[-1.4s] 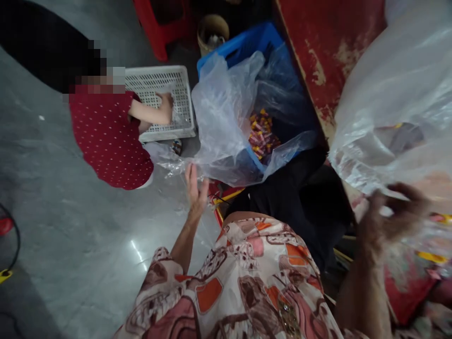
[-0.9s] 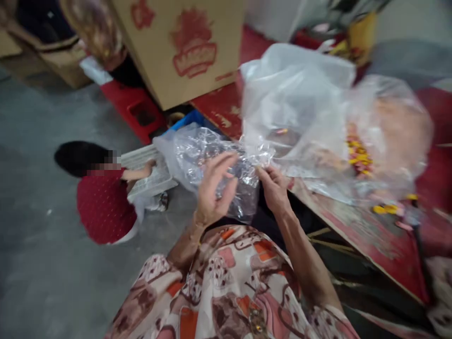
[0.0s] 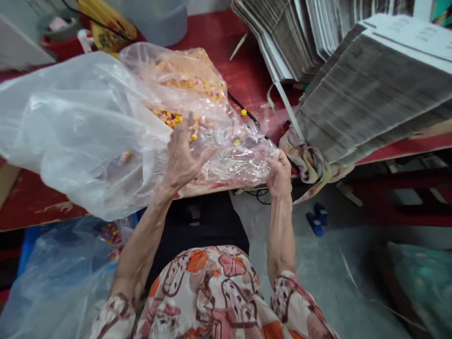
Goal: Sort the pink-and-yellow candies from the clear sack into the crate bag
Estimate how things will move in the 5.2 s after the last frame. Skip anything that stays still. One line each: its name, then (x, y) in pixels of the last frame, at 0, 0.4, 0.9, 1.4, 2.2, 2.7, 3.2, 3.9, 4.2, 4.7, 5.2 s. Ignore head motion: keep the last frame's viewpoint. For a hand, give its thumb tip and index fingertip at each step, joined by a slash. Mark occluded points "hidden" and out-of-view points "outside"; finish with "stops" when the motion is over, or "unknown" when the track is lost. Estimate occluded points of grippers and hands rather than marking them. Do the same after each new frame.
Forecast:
small clear plastic bag: (237, 155) (257, 158) (257, 157) (274, 130) (250, 135) (263, 157) (262, 165) (259, 168) (273, 166) (285, 164) (289, 168)
left hand: (212, 146)/(191, 120) (221, 143)/(216, 125) (240, 118)/(231, 127) (277, 82)/(277, 52) (240, 127)/(236, 126) (242, 145)/(234, 144) (230, 132)/(225, 148) (239, 128)/(226, 150) (230, 136)/(224, 139) (262, 172)/(264, 170) (260, 139)/(259, 112)
right hand: (266, 159)/(270, 159) (293, 152)/(299, 158) (291, 146)/(297, 153) (304, 155)/(303, 157) (289, 142)/(284, 141) (298, 141)/(308, 136) unknown

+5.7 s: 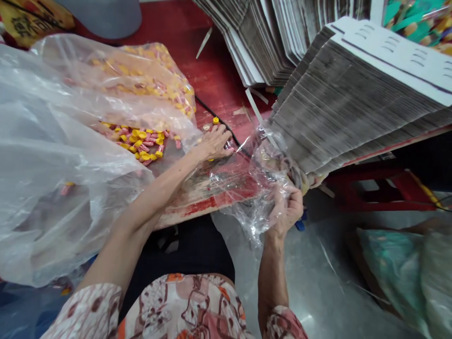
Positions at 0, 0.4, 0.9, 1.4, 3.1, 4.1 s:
small clear plastic bag: (258, 186) (250, 185) (237, 177) (237, 179) (243, 186) (246, 187)
red plastic ribbon: hidden hidden hidden hidden (188, 137) (185, 129)
handful of pink and yellow candies: (227, 145) (221, 142) (213, 143) (219, 147) (243, 177) (247, 185)
left hand: (231, 150)/(229, 139) (225, 146)/(224, 137) (211, 126)/(210, 119) (227, 150)/(228, 150) (219, 159)/(215, 136) (235, 180)/(245, 178)
right hand: (276, 185)/(278, 191) (271, 182)/(271, 188) (258, 174)/(257, 177) (260, 176)/(258, 178) (267, 180)/(264, 183) (267, 181)/(264, 184)

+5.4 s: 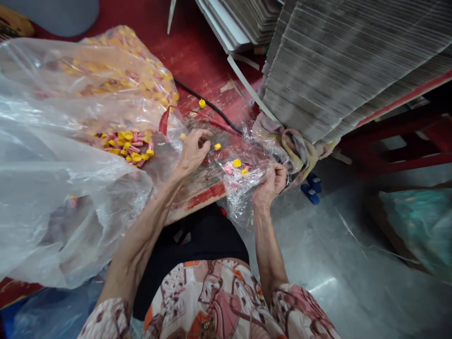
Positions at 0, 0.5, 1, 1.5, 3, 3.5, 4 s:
red plastic ribbon: (165, 121) (165, 121) (165, 121) (155, 128) (172, 113) (192, 144) (223, 134)
yellow candy piece: (202, 104) (202, 104) (202, 104) (202, 104) (203, 103) (231, 151) hidden
yellow candy piece: (218, 147) (217, 148) (237, 170) hidden hidden hidden hidden
left hand: (208, 142)/(214, 138) (218, 148)/(219, 148) (235, 158)/(235, 160) (167, 140)/(169, 135) (211, 114)/(207, 95) (228, 152)/(231, 149) (230, 166)/(235, 161)

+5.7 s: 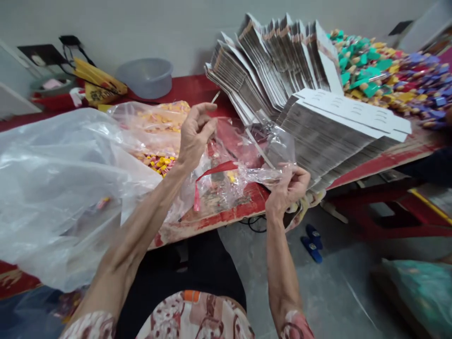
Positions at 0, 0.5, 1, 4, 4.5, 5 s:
small clear plastic bag: (244, 160) (238, 170) (239, 169) (236, 139) (231, 137) (242, 147)
red plastic ribbon: (212, 171) (232, 219) (211, 191) (222, 142) (223, 147) (246, 141)
handful of pink and yellow candies: (231, 177) (235, 180) (237, 182) (240, 152) stops
left hand: (220, 123)/(219, 116) (211, 201)/(217, 192) (198, 188)/(205, 180) (220, 142)/(218, 142) (222, 146)/(222, 150) (220, 144)/(217, 149)

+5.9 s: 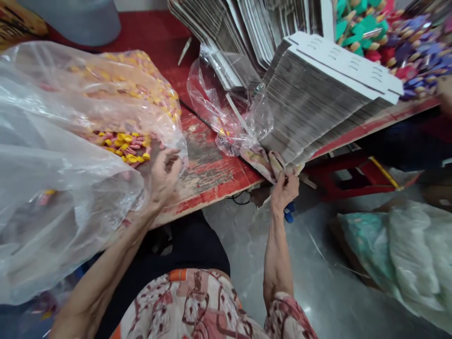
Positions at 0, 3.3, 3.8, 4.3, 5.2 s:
stained pink and yellow rag: (272, 165) (260, 187) (254, 181) (254, 178) (257, 177)
right hand: (283, 173)/(279, 175) (252, 212)/(252, 205) (262, 204)/(259, 198) (256, 188)/(257, 176) (256, 183)/(251, 185)

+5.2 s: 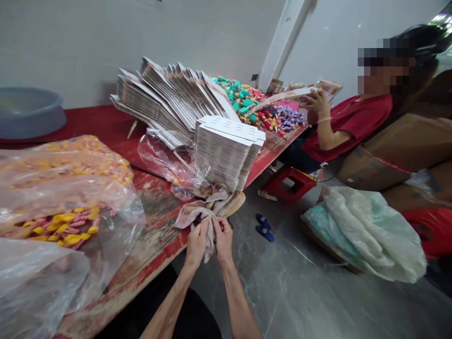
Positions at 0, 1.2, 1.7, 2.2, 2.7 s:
left hand: (208, 220)/(211, 227) (185, 226)/(204, 226) (194, 229)/(198, 224) (173, 229)/(196, 222) (205, 236)/(212, 243)
right hand: (212, 217)/(211, 221) (221, 211)/(217, 217) (216, 236)/(219, 228) (223, 236)/(217, 246) (211, 234)/(212, 228)

